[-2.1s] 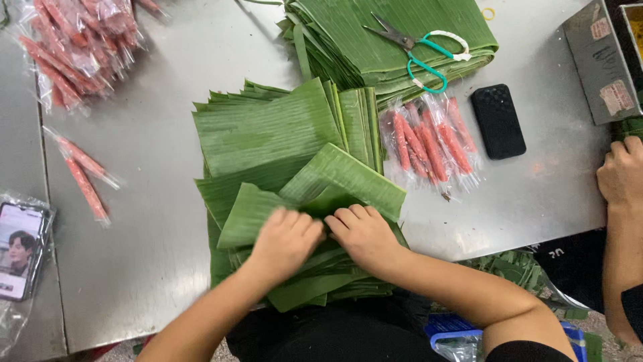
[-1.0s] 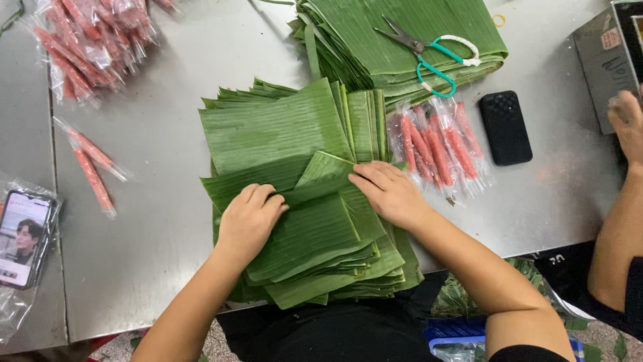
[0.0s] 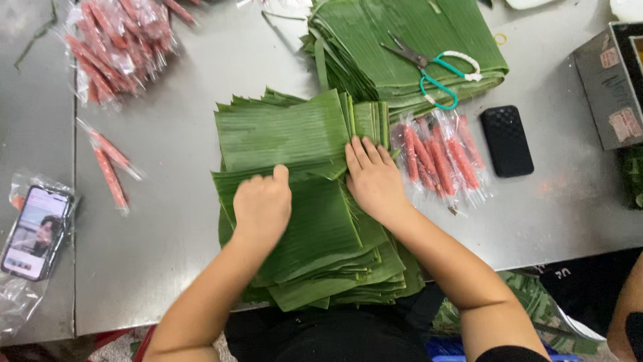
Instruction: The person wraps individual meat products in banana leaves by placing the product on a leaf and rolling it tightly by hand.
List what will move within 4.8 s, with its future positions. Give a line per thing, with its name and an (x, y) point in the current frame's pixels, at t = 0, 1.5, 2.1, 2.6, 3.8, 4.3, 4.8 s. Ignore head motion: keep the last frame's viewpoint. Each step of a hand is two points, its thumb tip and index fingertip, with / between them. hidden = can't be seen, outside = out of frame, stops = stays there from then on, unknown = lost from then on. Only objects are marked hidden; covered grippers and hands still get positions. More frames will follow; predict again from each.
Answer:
banana leaf wrapper: (316, 173) outside hidden hidden outside stops
square banana leaf piece: (306, 223) (306, 223) (312, 188) (310, 194) (313, 188) (286, 204) (321, 199)
rectangular banana leaf piece: (281, 131) (281, 131) (281, 131) (281, 131) (333, 124) (357, 192) (251, 179)
left hand: (281, 188)/(280, 185) (290, 201)/(271, 152) (313, 230)/(326, 214) (337, 225)/(314, 164) (324, 231)/(318, 164) (343, 224)/(321, 169) (240, 181)/(238, 163)
right hand: (353, 177)/(349, 146) outside (441, 103)/(439, 88) (327, 124)/(338, 93) (419, 98)/(417, 99) (405, 239)/(397, 230) (403, 259)/(401, 264)

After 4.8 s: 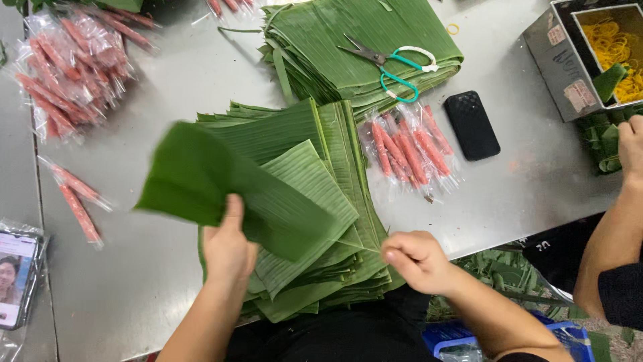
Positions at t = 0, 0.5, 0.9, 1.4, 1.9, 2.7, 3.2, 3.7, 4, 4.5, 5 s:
square banana leaf piece: (309, 201) (309, 201) (304, 207) (317, 197) (304, 197) (302, 196) (289, 188) (289, 191) (286, 184) (312, 195) (328, 201)
rectangular banana leaf piece: (233, 191) (247, 230) (252, 226) (280, 231) (276, 221) hidden hidden hidden hidden hidden hidden
pink meat stick in plastic: hidden (430, 130) (440, 137) (446, 122) hidden hidden hidden hidden hidden hidden hidden
left hand: (222, 194)/(219, 177) (266, 269)/(260, 222) (248, 270)/(261, 233) (283, 267)/(300, 249) (291, 230)/(283, 214) (271, 236)/(274, 224) (263, 215)/(255, 208) (260, 212)/(258, 209) (250, 203)/(249, 200) (284, 221)/(269, 183) (308, 222)/(306, 194)
right hand: (392, 251)/(391, 256) (454, 188)/(461, 183) (457, 152)/(463, 148) (453, 150)/(454, 138) (326, 234)/(321, 214) (338, 223)/(324, 206) (329, 190)/(319, 173) (330, 191)/(318, 174) (326, 180)/(311, 151) (343, 178)/(334, 148) (354, 185)/(339, 171)

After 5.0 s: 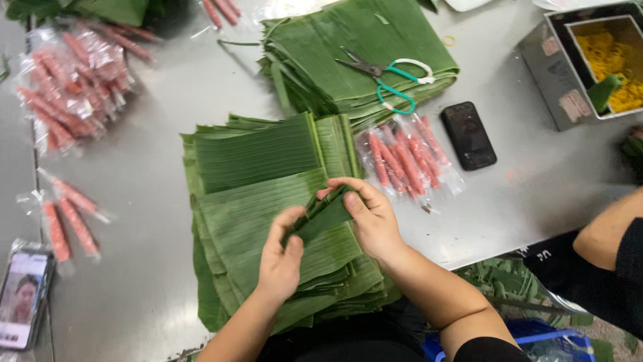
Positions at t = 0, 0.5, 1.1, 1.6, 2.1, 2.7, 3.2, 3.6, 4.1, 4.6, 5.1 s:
square banana leaf piece: (321, 213) (503, 49) hidden hidden hidden (588, 68) stops
square banana leaf piece: (263, 226) (263, 226) (263, 226) (293, 241) (292, 237) (258, 199) (258, 199) (258, 199) (285, 211) (276, 213) (282, 226)
rectangular banana leaf piece: (256, 154) (256, 154) (256, 154) (256, 154) (521, 24) (286, 195) (113, 216) (235, 242) (259, 237) (234, 227) (241, 252)
left hand: (301, 234)/(300, 207) (321, 290)/(325, 232) (304, 266)/(293, 233) (318, 206)/(300, 185) (292, 196)/(293, 180) (272, 196)/(281, 183) (101, 227)/(99, 212) (284, 280)/(266, 221) (275, 258)/(288, 242) (296, 241)/(290, 232) (280, 254)/(281, 243)
right hand: (346, 198)/(331, 184) (521, 68)/(523, 55) (541, 61)/(546, 42) (312, 137)/(308, 115) (569, 68)/(577, 57) (379, 223)/(385, 227) (460, 268)/(470, 276) (473, 216)/(481, 207) (425, 167)/(433, 159) (325, 231)/(325, 212) (328, 235)/(319, 225)

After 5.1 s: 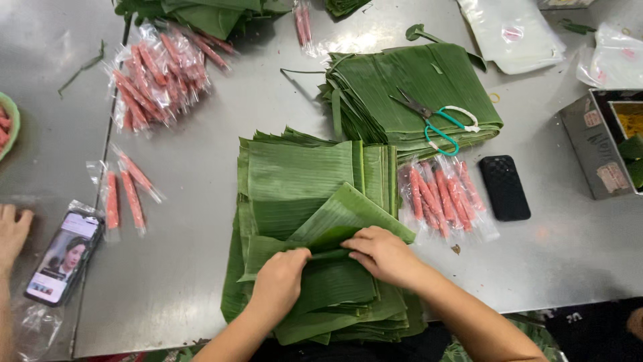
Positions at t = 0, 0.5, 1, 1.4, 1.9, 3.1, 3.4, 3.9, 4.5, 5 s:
square banana leaf piece: (337, 229) (343, 228) (333, 225) (330, 225) (329, 212) (538, 134) hidden hidden hidden hidden
square banana leaf piece: (332, 284) (332, 284) (332, 284) (332, 284) (332, 284) (332, 284) (332, 284) (283, 172) (313, 206) (312, 217)
rectangular banana leaf piece: (299, 171) (299, 171) (299, 171) (299, 171) (299, 171) (299, 171) (299, 171) (299, 171) (299, 171) (292, 188)
left hand: (304, 266)/(308, 256) (304, 255)/(301, 249) (303, 246)/(299, 238) (297, 236)/(296, 230) (299, 221)/(298, 214) (316, 247)/(317, 224) (298, 227)/(287, 193) (258, 194)/(259, 186) (323, 253)/(314, 205) (333, 246)/(318, 199)
right hand: (353, 257)/(346, 246) (367, 245)/(356, 229) (364, 233)/(359, 213) (365, 231)/(359, 214) (368, 220)/(364, 191) (540, 153)/(545, 144) (567, 188)/(571, 179) (500, 142)/(506, 130) (339, 170)/(346, 138) (337, 194)/(338, 180)

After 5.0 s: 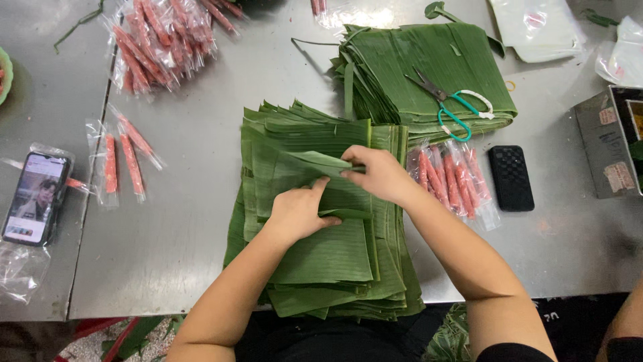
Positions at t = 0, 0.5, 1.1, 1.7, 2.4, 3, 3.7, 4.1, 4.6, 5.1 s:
square banana leaf piece: (321, 196) (319, 199) (367, 190) (367, 190) (366, 199) (347, 203) (335, 197) (330, 205) (328, 190) (358, 189)
rectangular banana leaf piece: (320, 163) (618, 114) (341, 174) (302, 209) (301, 215) (297, 214) hidden hidden hidden hidden
pink meat stick in plastic: hidden hidden (433, 178) (430, 175) (345, 212) hidden hidden hidden hidden hidden
left hand: (337, 227)/(324, 178) (333, 241)/(324, 185) (320, 214)/(331, 205) (276, 216)/(286, 196) (314, 248)/(321, 236) (318, 241)/(325, 229) (302, 227)/(299, 219) (296, 224)/(297, 217) (286, 204)/(287, 201) (323, 209)/(321, 172)
right hand: (346, 174)/(347, 160) (578, 167)/(607, 162) (351, 253)/(350, 230) (417, 198)/(427, 187) (374, 234)/(372, 222) (351, 242)/(340, 225) (354, 216)/(346, 196) (353, 213)/(347, 196) (361, 205)/(356, 182) (388, 188)/(389, 162)

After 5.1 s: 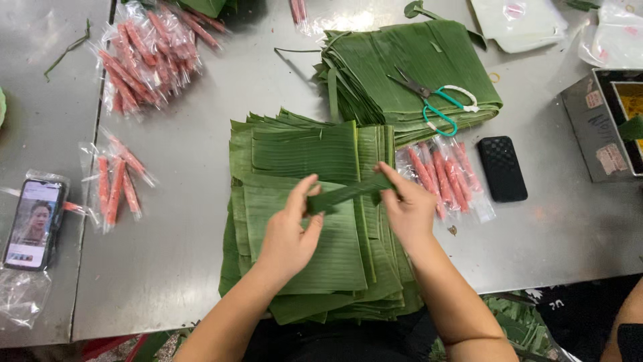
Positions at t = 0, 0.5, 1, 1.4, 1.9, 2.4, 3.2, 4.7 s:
square banana leaf piece: (347, 193) (377, 204) (625, 130) hidden hidden hidden hidden hidden
square banana leaf piece: (316, 241) (316, 241) (316, 241) (315, 197) (299, 214) (289, 221) (304, 213) (334, 191)
rectangular banana leaf piece: (304, 152) (304, 152) (304, 152) (304, 152) (304, 152) (296, 165) (432, 125) (275, 211)
left hand: (318, 214)/(313, 177) (351, 225)/(353, 197) (329, 296)/(349, 245) (318, 263)/(330, 245) (338, 258)/(326, 194) (348, 262)/(335, 195) (346, 246)/(344, 207) (284, 247)/(294, 236)
right hand: (382, 190)/(382, 164) (402, 201)/(392, 180) (611, 144)/(629, 131) (639, 160)/outside (356, 170)/(364, 142) (345, 183)/(351, 159) (459, 217)/(461, 216) (443, 182)/(448, 179)

